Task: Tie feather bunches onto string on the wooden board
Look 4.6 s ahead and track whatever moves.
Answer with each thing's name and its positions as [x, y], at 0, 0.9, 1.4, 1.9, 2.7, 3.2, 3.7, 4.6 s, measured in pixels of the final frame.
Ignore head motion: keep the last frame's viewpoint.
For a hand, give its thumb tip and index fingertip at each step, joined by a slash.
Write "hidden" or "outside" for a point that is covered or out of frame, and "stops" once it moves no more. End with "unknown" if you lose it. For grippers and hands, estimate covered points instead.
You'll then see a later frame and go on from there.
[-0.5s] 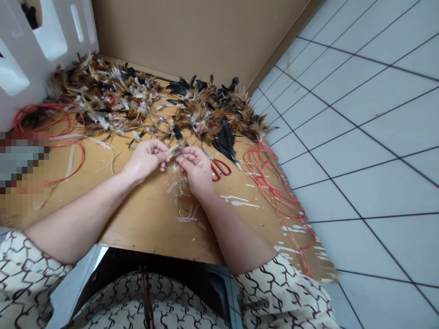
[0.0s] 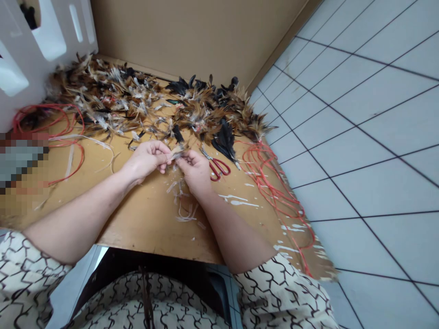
small brown feather bunch: [176, 153] [177, 150] [178, 151] [178, 151] [172, 146] [156, 128] [173, 144] [188, 153]
left hand: [174, 160]/[171, 155] [175, 154]/[170, 153] [174, 156]/[172, 155] [177, 157]/[171, 155] [177, 149]/[167, 149] [157, 136]/[152, 135] [175, 149]/[165, 147] [180, 162]/[174, 159]
right hand: [174, 157]/[177, 158] [171, 156]/[173, 157] [172, 155]/[175, 157] [172, 154]/[176, 157] [161, 162]/[166, 168] [155, 178]/[159, 185] [161, 165]/[164, 159] [175, 152]/[179, 155]

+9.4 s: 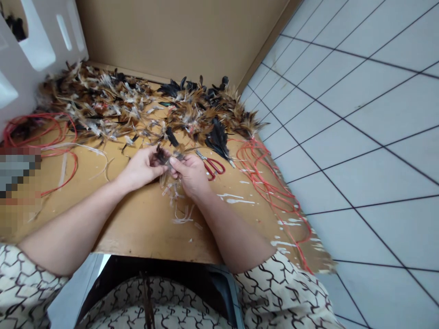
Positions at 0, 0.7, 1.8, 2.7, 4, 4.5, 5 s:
small brown feather bunch: [180, 158] [180, 157] [171, 162] [173, 153] [173, 147] [161, 155] [176, 145]
dark curved feather tuft: [160, 160] [156, 170] [157, 171] [155, 172] hidden hidden hidden
left hand: [173, 169]/[170, 159] [165, 166]/[166, 166] [156, 166]/[158, 172] [158, 159]/[156, 164] [160, 163]/[156, 161] [155, 153]/[151, 151] [140, 163]/[144, 162]
right hand: [166, 156]/[174, 161] [169, 154]/[176, 158] [163, 166]/[171, 170] [175, 156]/[180, 164] [168, 155]/[176, 164] [167, 162]/[171, 172] [176, 153]/[176, 160]

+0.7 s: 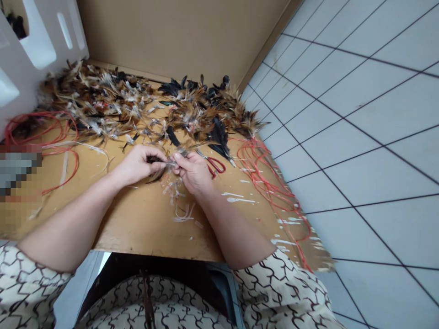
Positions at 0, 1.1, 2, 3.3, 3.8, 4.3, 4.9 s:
small brown feather bunch: [181, 155] [172, 161] [174, 152] [174, 146] [162, 154] [177, 144] [176, 141]
left hand: [166, 164]/[167, 165] [157, 165]/[159, 171] [159, 158]/[157, 163] [161, 162]/[157, 160] [156, 152]/[152, 150] [141, 162]/[145, 160] [157, 155]/[152, 153]
right hand: [170, 153]/[177, 157] [164, 164]/[172, 169] [176, 155]/[181, 163] [169, 153]/[177, 162] [168, 160]/[172, 171] [177, 152]/[177, 158] [172, 148]/[175, 157]

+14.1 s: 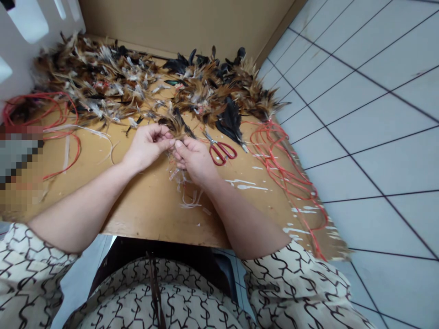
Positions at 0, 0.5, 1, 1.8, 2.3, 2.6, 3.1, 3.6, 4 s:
small brown feather bunch: [174, 126] [186, 123] [185, 125] [183, 126] [172, 131] [164, 133] [189, 123] [183, 124] [183, 125]
left hand: [176, 143]/[170, 140] [165, 140]/[166, 140] [156, 146]/[161, 152] [159, 146]/[163, 151] [164, 141]/[164, 147] [158, 142]/[165, 142] [145, 128]/[138, 131] [131, 146]/[133, 148] [143, 144]/[138, 145]
right hand: [170, 139]/[175, 149] [182, 134]/[184, 143] [181, 136]/[182, 143] [179, 134]/[180, 145] [173, 144]/[179, 154] [168, 149]/[177, 157] [184, 130]/[188, 143] [179, 134]/[185, 146] [180, 135]/[183, 146]

